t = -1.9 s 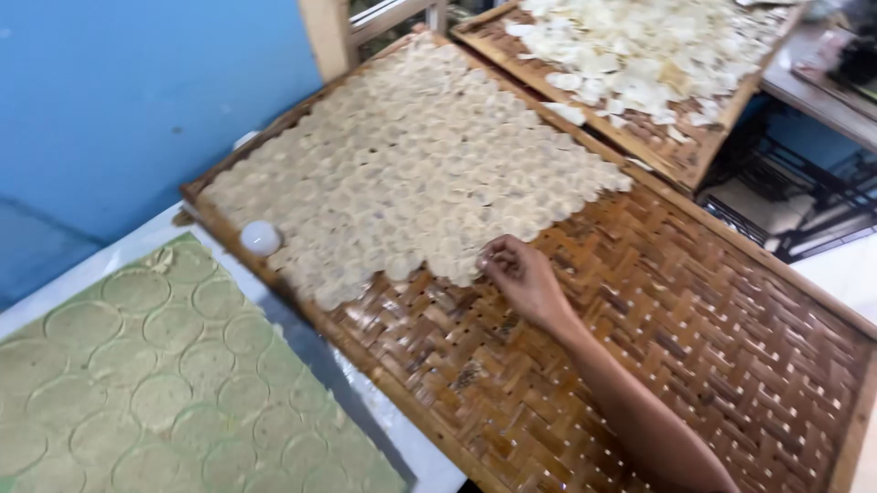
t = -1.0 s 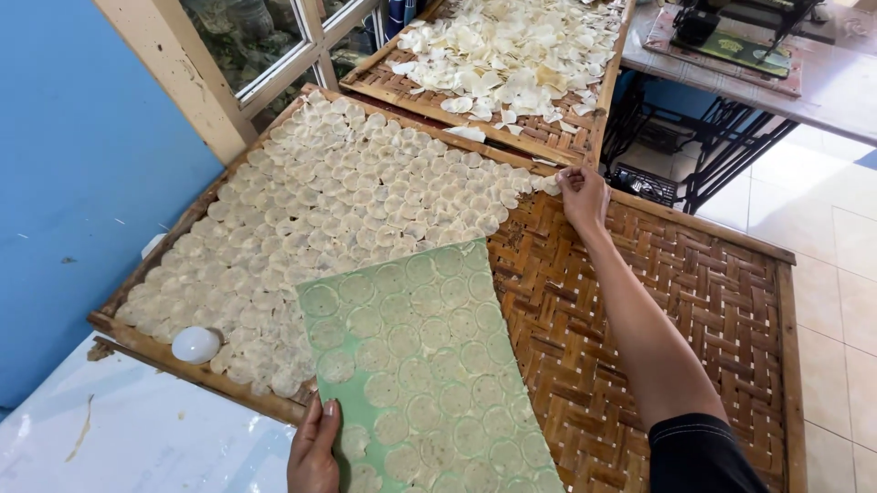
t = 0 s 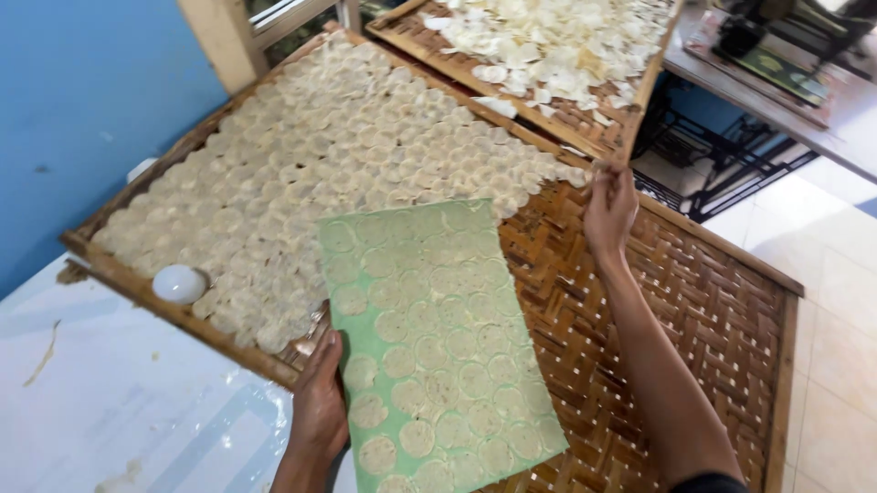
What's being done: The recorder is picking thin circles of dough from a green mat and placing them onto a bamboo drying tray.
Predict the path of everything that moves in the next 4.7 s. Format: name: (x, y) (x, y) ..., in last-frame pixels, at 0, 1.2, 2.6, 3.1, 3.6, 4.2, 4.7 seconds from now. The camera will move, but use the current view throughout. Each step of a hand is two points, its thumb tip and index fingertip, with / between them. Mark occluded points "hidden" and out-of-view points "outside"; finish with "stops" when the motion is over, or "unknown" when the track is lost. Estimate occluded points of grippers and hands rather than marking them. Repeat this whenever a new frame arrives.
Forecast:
green mat: (432, 345) (422, 361) (443, 347) (433, 350) (418, 358) (412, 361) (420, 351)
thin dough circle: (351, 297) (329, 319) (573, 178) (561, 178) stops
thin dough circle: (392, 326) (392, 326) (392, 326) (392, 326) (392, 326) (380, 340) (392, 338)
left hand: (336, 341)/(349, 319) (342, 345)/(370, 319) stops
right hand: (594, 174)/(590, 166) (370, 310)/(373, 302) (581, 180)/(583, 173) (583, 174)/(591, 163) (420, 300)/(423, 306) (404, 335)/(405, 326) (419, 331)/(416, 323)

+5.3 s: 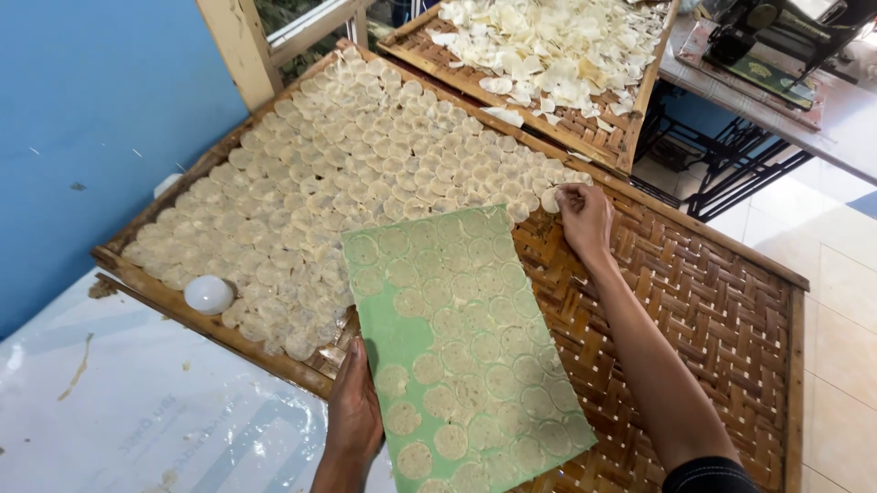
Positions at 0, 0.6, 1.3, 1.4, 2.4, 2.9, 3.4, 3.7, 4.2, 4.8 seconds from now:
thin dough circle: (410, 303) (410, 303) (407, 307) (407, 306) (531, 244) (558, 201) (541, 201) stops
thin dough circle: (401, 273) (401, 273) (401, 273) (401, 273) (401, 273) (401, 273) (401, 273) (401, 273) (401, 275) (468, 272)
right hand: (558, 195)/(562, 193) (563, 179)/(568, 174) (412, 308)/(410, 294) (413, 311)/(414, 300) (538, 241)/(538, 234) (550, 197)/(557, 191) (459, 277)/(452, 265) (416, 281)/(404, 259) (403, 280)/(405, 265) (480, 269)/(476, 257)

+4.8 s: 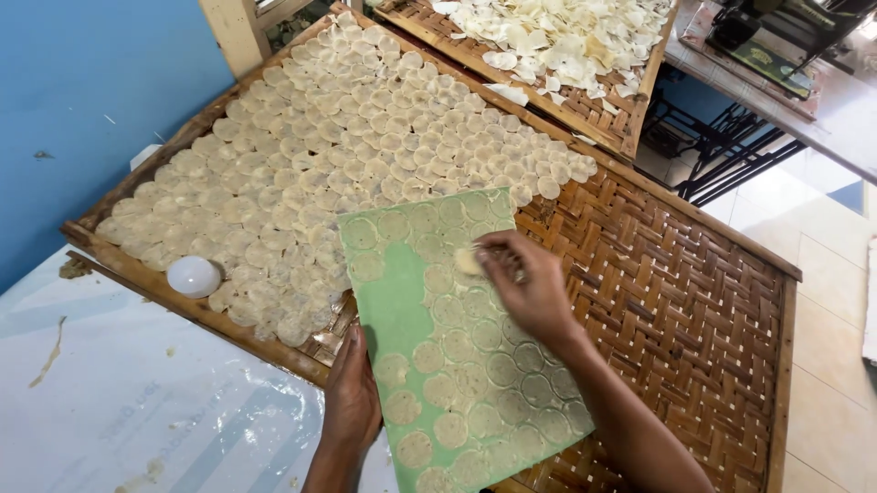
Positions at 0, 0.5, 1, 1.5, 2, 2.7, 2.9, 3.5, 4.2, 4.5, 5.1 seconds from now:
green mat: (459, 342) (458, 341) (458, 341) (458, 344) (457, 345) (443, 348) (439, 353) (401, 279) (418, 290) (436, 333) (457, 332)
thin dough circle: (469, 260) (577, 191) (566, 186) (566, 186) (566, 186) (566, 186) (566, 186) hidden hidden hidden hidden
small dough scrap: hidden (562, 208) (562, 208) (559, 210) (433, 276) (386, 301) (387, 306) outside hidden hidden hidden
left hand: (356, 334)/(383, 312) (356, 337)/(384, 314) (355, 336)/(380, 313) (357, 337)/(382, 311) (354, 333)/(382, 309) (348, 338)/(374, 311) (345, 339)/(374, 311) (280, 365)/(259, 329) (227, 350)/(233, 326) (336, 316)/(354, 306) (363, 317)/(385, 290)
right hand: (482, 257)/(478, 245) (570, 191)/(574, 184) (582, 182)/(587, 176) (563, 213)/(567, 210) (434, 273)/(440, 284) (382, 309)/(378, 313) (379, 299)/(388, 326) outside outside outside (486, 354)/(481, 330)

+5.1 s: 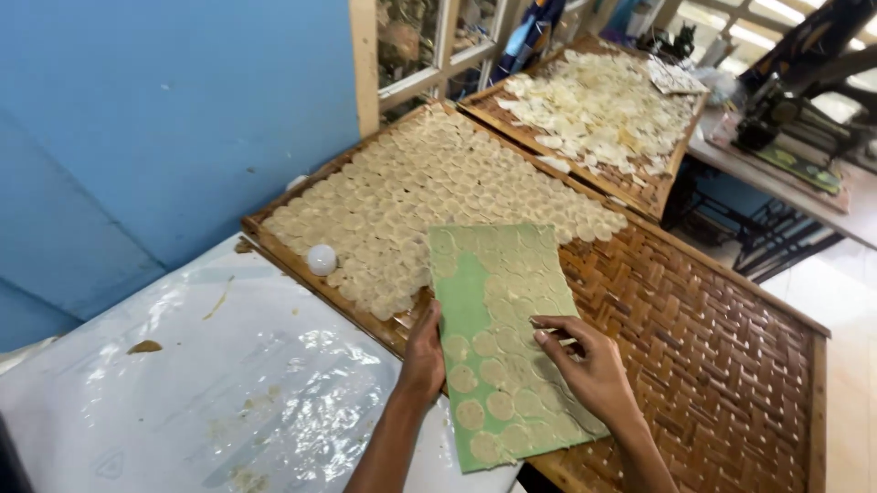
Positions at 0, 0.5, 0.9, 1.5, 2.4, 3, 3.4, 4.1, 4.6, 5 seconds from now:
thin dough circle: (456, 348) (456, 348) (472, 343) (553, 279) (581, 238) (574, 237) (574, 237) (574, 237) (574, 237) hidden
thin dough circle: (445, 264) (445, 264) (445, 264) (445, 264) (445, 264) (445, 264) (443, 268) (512, 288) (582, 260) (595, 246)
right hand: (536, 341)/(532, 326) (483, 352)/(478, 332) (473, 346)/(474, 340) (562, 283)/(560, 277) (576, 236)/(584, 226) (448, 273)/(443, 253) (445, 269)/(448, 257) (518, 285)/(514, 278) (588, 260)/(590, 256) (592, 246)/(601, 239)

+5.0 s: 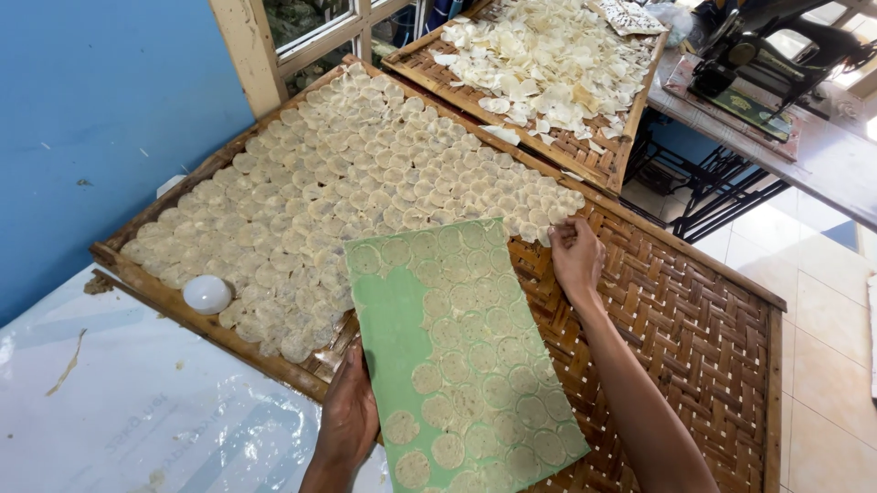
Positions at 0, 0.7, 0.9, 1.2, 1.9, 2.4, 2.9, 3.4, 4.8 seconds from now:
thin dough circle: (426, 377) (426, 377) (431, 377) (431, 379) (546, 257) (564, 228) (552, 229) (552, 229) hidden
thin dough circle: hidden (441, 301) (441, 301) (441, 301) (441, 301) (441, 301) (441, 301) (440, 298) (578, 222)
right hand: (551, 233)/(560, 225) (444, 369)/(424, 349) (435, 378)/(430, 367) (435, 382)/(432, 372) (554, 254)/(555, 249) (569, 225)/(572, 223) (473, 293)/(470, 281) (441, 304)/(440, 293) (580, 220)/(583, 213)

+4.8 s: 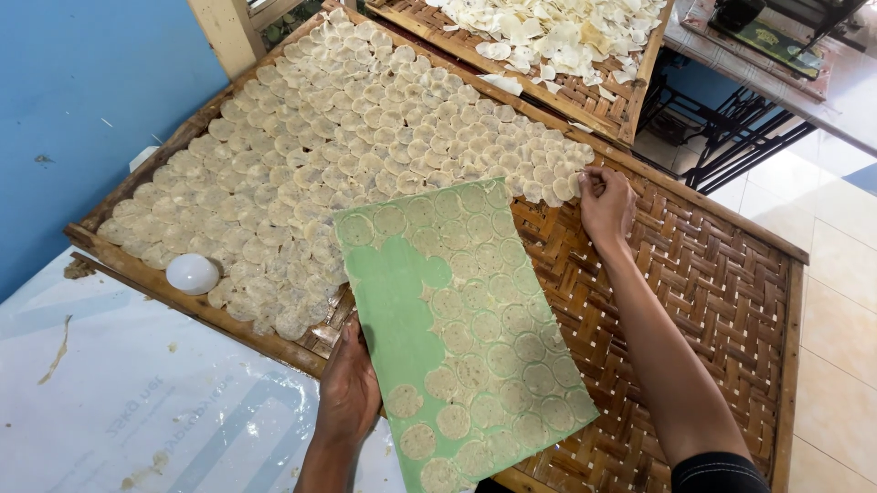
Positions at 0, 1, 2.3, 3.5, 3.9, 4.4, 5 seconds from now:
thin dough circle: (447, 304) (445, 304) (593, 178) (586, 175) stops
thin dough circle: (477, 296) (477, 296) (477, 296) (477, 296) (480, 290) (485, 296) (509, 283)
right hand: (583, 180)/(586, 172) (450, 307)/(444, 293) (594, 173)/(599, 174) (487, 299)/(480, 288) (481, 300)/(481, 286) (495, 298)/(492, 290) (512, 284)/(514, 258)

